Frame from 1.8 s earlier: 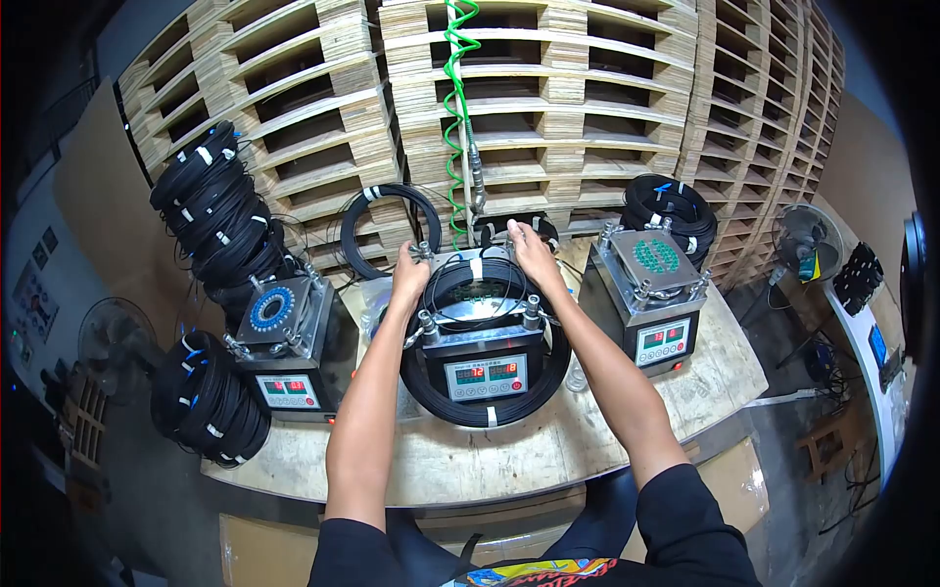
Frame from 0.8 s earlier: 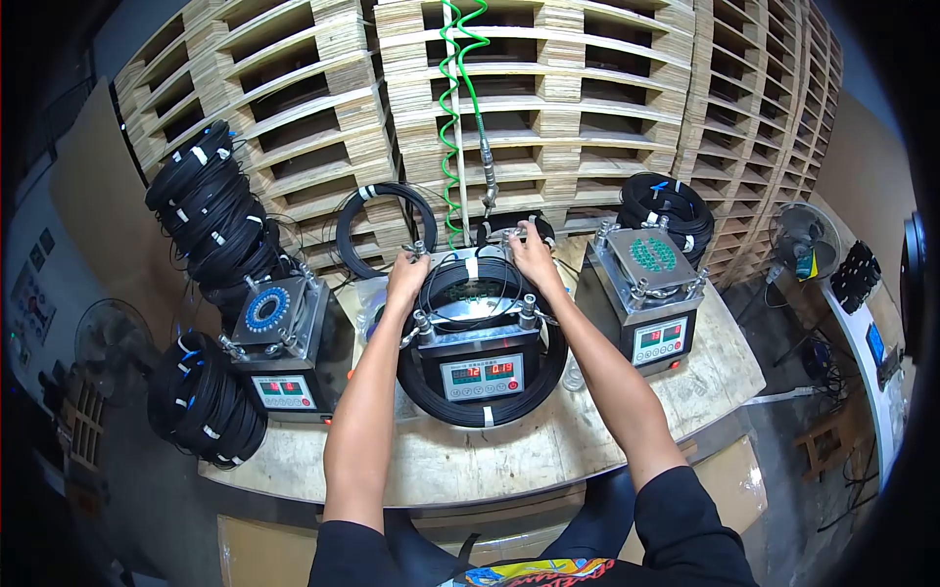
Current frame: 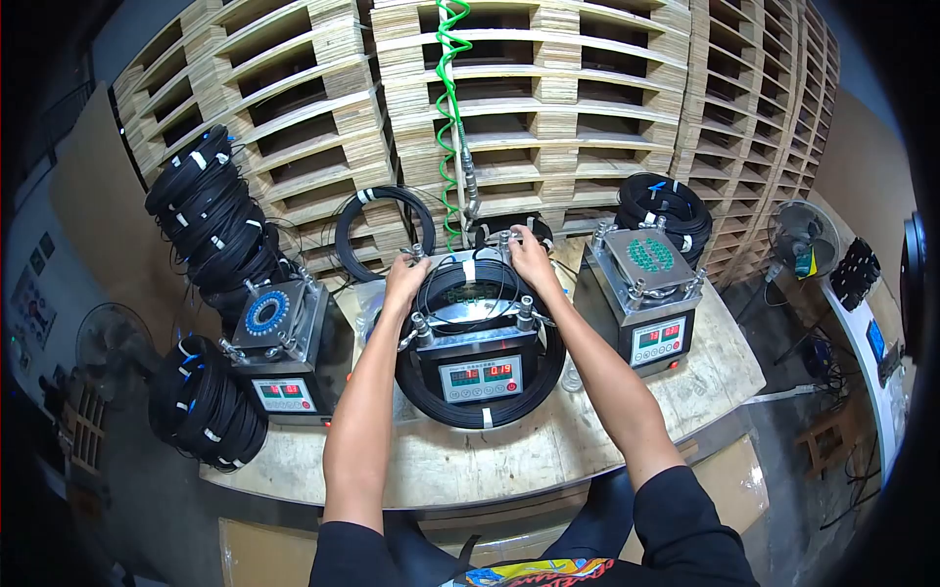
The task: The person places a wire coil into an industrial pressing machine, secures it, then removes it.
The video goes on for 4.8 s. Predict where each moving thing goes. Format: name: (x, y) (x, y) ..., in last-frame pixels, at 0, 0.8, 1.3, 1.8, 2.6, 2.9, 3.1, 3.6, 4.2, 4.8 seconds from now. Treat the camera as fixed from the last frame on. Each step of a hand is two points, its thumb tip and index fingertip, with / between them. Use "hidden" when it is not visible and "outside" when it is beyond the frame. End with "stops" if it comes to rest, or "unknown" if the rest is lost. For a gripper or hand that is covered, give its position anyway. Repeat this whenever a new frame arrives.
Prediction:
left hand: (427, 261)/(409, 257) (427, 259)/(409, 255) (426, 258)/(411, 254) (427, 260)/(407, 251) (427, 260)/(411, 251) (424, 261)/(409, 251) (426, 261)/(411, 250) (424, 260)/(411, 250) (421, 245)/(409, 249) (415, 245)/(404, 244)

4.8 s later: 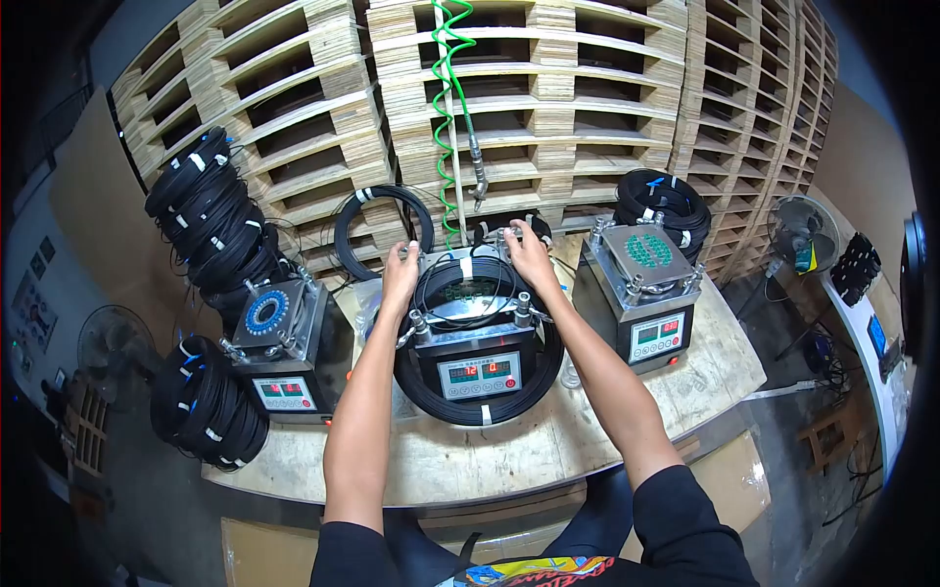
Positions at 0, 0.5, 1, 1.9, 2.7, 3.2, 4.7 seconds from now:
left hand: (413, 243)/(402, 242) (420, 244)/(403, 243) (424, 248)/(406, 247) stops

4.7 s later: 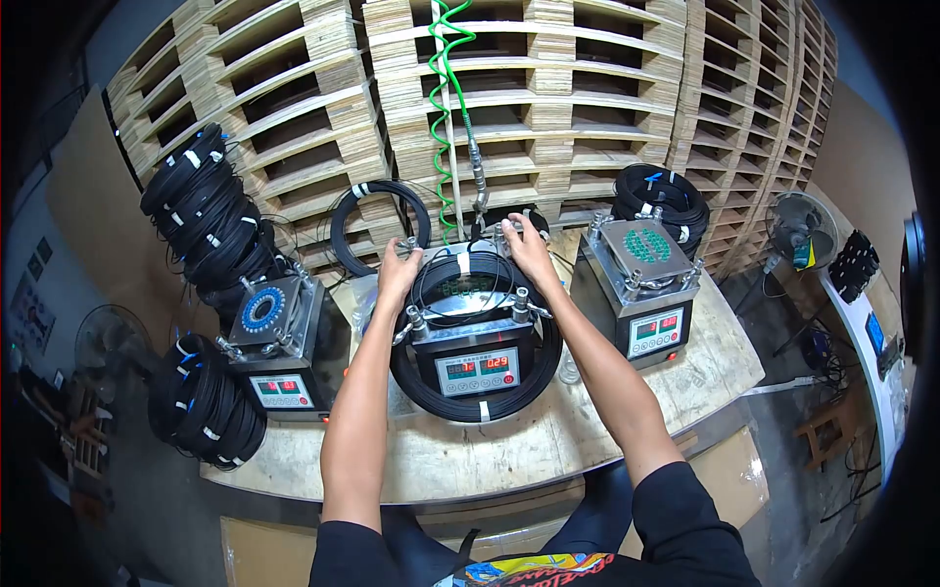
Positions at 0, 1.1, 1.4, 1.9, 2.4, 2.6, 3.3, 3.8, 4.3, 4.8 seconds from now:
left hand: (421, 249)/(397, 238) (420, 249)/(394, 238) (421, 250)/(392, 238) (410, 249)/(397, 240) (410, 251)/(406, 245) (409, 252)/(405, 244) (410, 251)/(406, 244) (409, 251)/(406, 245) (409, 251)/(391, 242) (397, 234)/(409, 239)
right hand: (502, 222)/(511, 216) (498, 226)/(507, 218) (501, 226)/(509, 216) (507, 230)/(510, 224) (505, 210)/(511, 237) (504, 215)/(503, 230) (520, 222)/(530, 218) (484, 230)/(477, 229) (500, 245)/(497, 230) (506, 266)/(505, 253)

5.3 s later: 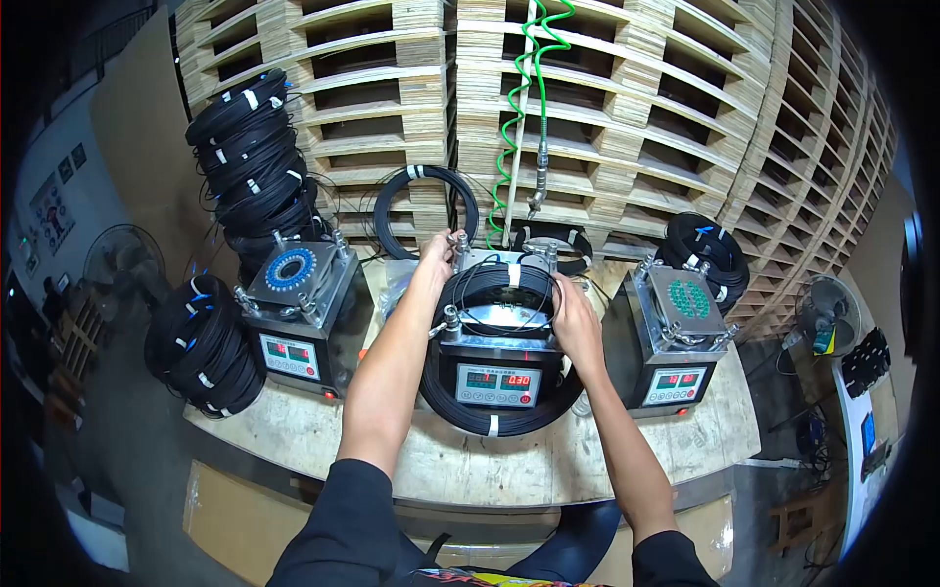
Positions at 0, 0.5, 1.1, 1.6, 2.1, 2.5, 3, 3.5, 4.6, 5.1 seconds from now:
left hand: (444, 224)/(455, 230) (455, 226)/(450, 232) (445, 207)/(463, 228) (446, 332)/(434, 319) (451, 334)/(439, 327) (469, 346)/(448, 333) (476, 330)/(447, 284) stops
right hand: (557, 290)/(557, 277) (556, 289)/(559, 277) (557, 289)/(557, 278) (559, 289)/(560, 282) (559, 290)/(562, 282) (563, 288)/(562, 280) (595, 309)/(602, 299) (576, 338)/(594, 324) (524, 262)/(518, 260) (519, 257)/(518, 256)

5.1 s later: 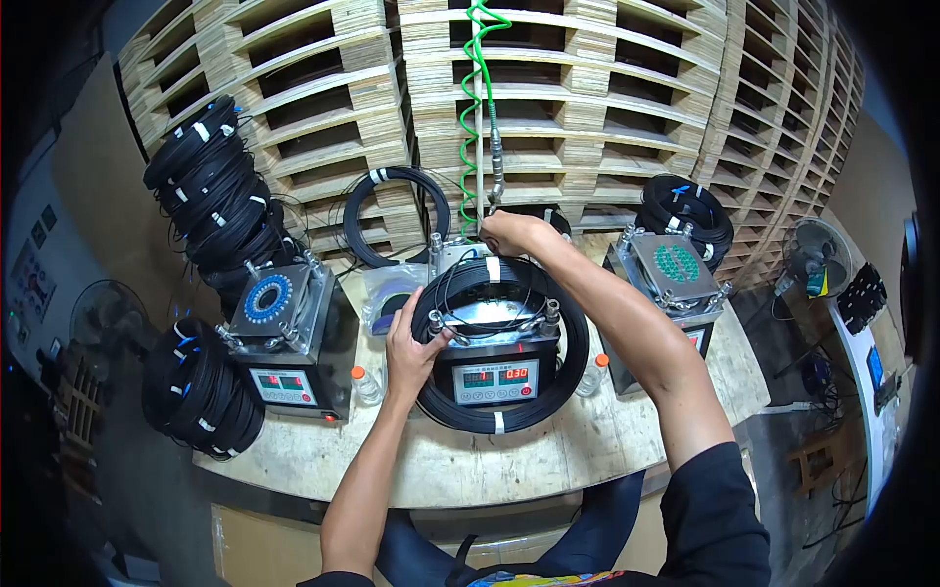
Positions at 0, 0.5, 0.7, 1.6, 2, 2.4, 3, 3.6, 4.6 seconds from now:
black cable coil with white tape: (498, 345) (498, 349) (499, 350) (500, 349) (501, 348) (495, 348) (503, 363) (500, 357) (498, 354)
left hand: (458, 331)/(419, 289) (457, 332)/(420, 292) (454, 329)/(421, 291) (471, 252)/(471, 248) (466, 252)/(470, 253) (476, 245)/(474, 238) (441, 340)/(439, 337) (391, 344)/(393, 321) (430, 369)/(400, 324)
right hand: (496, 248)/(495, 247) (494, 243)/(494, 239) (508, 240)/(516, 236) (531, 254)/(539, 256) (530, 253)/(538, 254) (530, 252)/(538, 255) (558, 331)/(561, 331) (593, 318)/(588, 300) (569, 344)/(586, 314)

